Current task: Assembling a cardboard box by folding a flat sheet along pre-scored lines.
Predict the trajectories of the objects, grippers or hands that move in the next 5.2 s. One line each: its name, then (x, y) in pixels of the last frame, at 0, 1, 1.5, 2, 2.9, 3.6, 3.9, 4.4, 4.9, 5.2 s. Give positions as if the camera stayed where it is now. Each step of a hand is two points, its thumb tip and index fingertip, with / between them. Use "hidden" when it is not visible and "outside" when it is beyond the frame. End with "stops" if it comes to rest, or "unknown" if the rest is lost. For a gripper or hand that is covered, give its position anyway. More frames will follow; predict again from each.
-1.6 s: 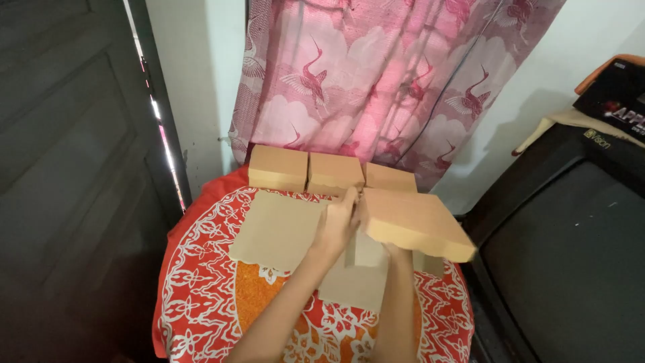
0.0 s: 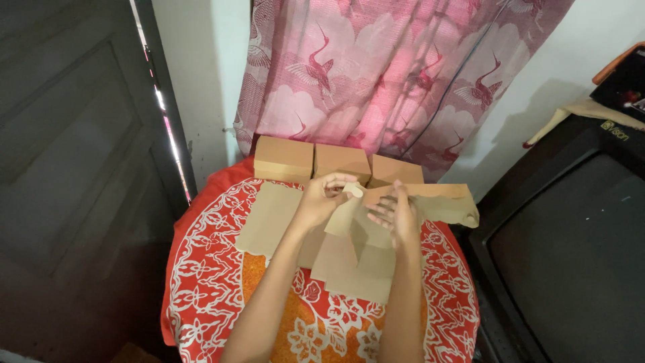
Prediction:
scalloped brown cardboard box blank: (388, 220) (387, 230) (393, 234) (395, 235) (397, 230) (432, 201) (436, 206) (443, 208) (443, 210) (438, 207)
left hand: (353, 196)/(356, 176) (344, 193)/(350, 180) (353, 197)/(359, 183) (354, 195)/(362, 181) (357, 198)/(363, 185) (377, 187)/(363, 189) (383, 191)/(370, 191) (386, 192)/(374, 185) (382, 189)/(380, 188) (381, 188)/(382, 187)

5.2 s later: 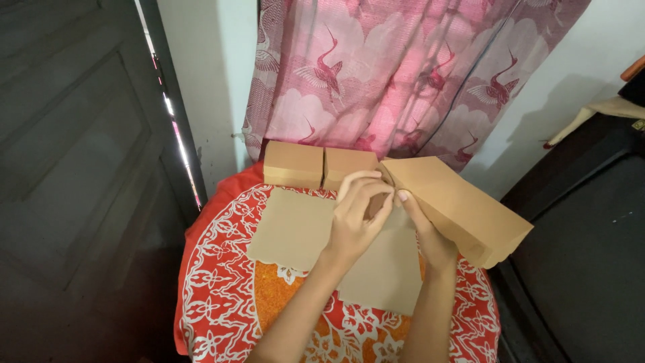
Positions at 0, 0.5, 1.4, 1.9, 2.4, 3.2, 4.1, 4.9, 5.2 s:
scalloped brown cardboard box blank: (450, 210) (438, 217) (419, 220) (434, 216) (437, 226) (417, 207) (398, 208) (372, 245) (367, 244)
left hand: (391, 191)/(392, 191) (388, 191)/(384, 189) (382, 194)/(383, 194) (387, 191)/(386, 192) (375, 185)/(373, 180) (379, 187)/(378, 178) (342, 173)/(337, 160) (316, 216)/(320, 198) (306, 212)/(306, 199)
right hand: (388, 183)/(412, 179) (402, 194)/(423, 182) (382, 197)/(396, 180) (393, 191)/(414, 185) (384, 183)/(393, 186) (399, 192)/(402, 175) (425, 186)/(432, 171) (369, 220)/(380, 189) (356, 228)/(359, 196)

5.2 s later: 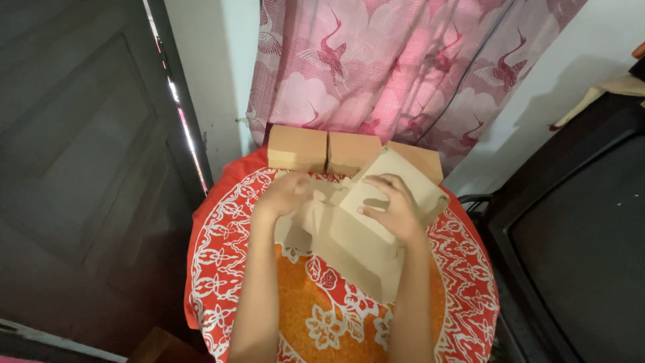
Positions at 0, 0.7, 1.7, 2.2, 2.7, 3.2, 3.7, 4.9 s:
scalloped brown cardboard box blank: (371, 227) (362, 235) (357, 236) (351, 237) (336, 237) (337, 239) (345, 236) (361, 241)
left hand: (311, 196)/(311, 183) (354, 171)/(351, 154) (406, 186)/(399, 204) (399, 182)/(395, 197) (396, 185)/(393, 199) (394, 190)/(397, 200) (394, 179)/(404, 178) (348, 178)/(348, 157)
right hand: (361, 211)/(364, 179) (415, 194)/(417, 170) (401, 203)/(408, 191) (404, 193)/(404, 189) (412, 192)/(410, 189) (416, 191)/(413, 188) (417, 192)/(414, 194) (425, 182)/(433, 171)

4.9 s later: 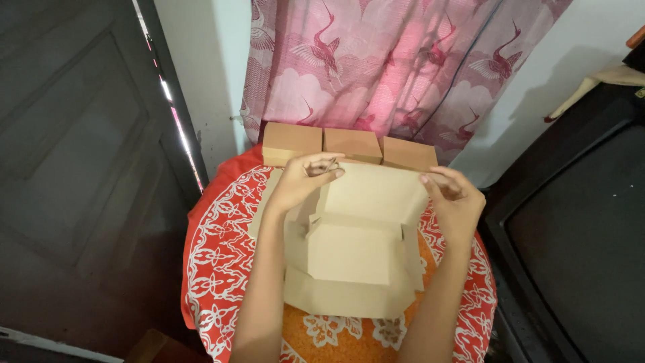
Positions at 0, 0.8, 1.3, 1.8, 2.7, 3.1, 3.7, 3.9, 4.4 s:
scalloped brown cardboard box blank: (358, 240) (369, 248) (372, 257) (372, 257) (366, 250) (365, 250) (351, 243) (354, 243) (354, 248)
left hand: (342, 176)/(342, 155) (382, 178)/(381, 159) (373, 174)/(374, 166) (372, 171)/(376, 173) (368, 170)/(374, 163) (370, 169)/(369, 156) (326, 173)/(319, 158) (350, 216)/(350, 195) (355, 252)/(354, 212)
right hand: (421, 178)/(429, 167) (389, 168)/(384, 164) (380, 181)/(384, 165) (380, 179)/(383, 176) (387, 161)/(394, 158) (383, 161)/(413, 151) (358, 207)/(360, 198) (361, 213)/(360, 197) (355, 220)/(358, 197)

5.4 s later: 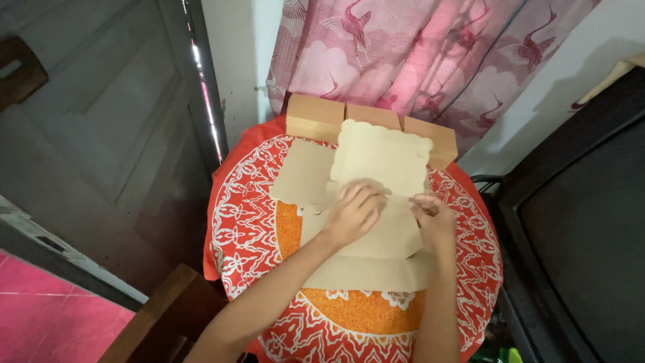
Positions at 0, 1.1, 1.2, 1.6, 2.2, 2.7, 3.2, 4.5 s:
scalloped brown cardboard box blank: (371, 214) (351, 221) (351, 220) (349, 220) (345, 219) (347, 220) (342, 219) (356, 227)
left hand: (379, 206)/(386, 199) (382, 208)/(384, 217) (382, 207)/(385, 216) (385, 201)/(383, 217) (381, 207)/(371, 214) (380, 206)/(372, 216) (380, 202)/(377, 215) (369, 217)/(370, 209)
right hand: (409, 206)/(415, 197) (395, 207)/(394, 199) (390, 207)/(390, 196) (387, 204)/(389, 195) (390, 203)/(391, 194) (387, 208)/(388, 201) (389, 206)/(394, 199) (372, 209)/(357, 196)

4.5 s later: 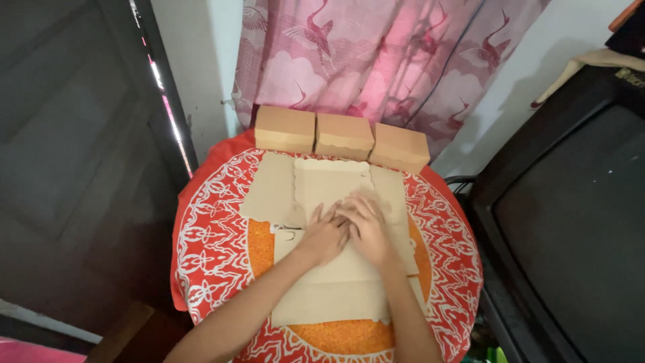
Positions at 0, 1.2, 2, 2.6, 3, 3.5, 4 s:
scalloped brown cardboard box blank: (338, 242) (355, 236) (345, 249) (350, 255) (346, 256) stops
left hand: (350, 231)/(351, 222) (322, 197)/(318, 184) (315, 206)/(319, 208) (308, 225)/(311, 227) (348, 220)/(343, 203) (341, 231)/(339, 211) (320, 216)/(313, 197)
right hand: (353, 222)/(336, 210) (392, 215)/(398, 204) (387, 226)/(382, 225) (392, 233)/(382, 233) (389, 236)/(375, 238) (340, 218)/(342, 208) (358, 224)/(365, 205)

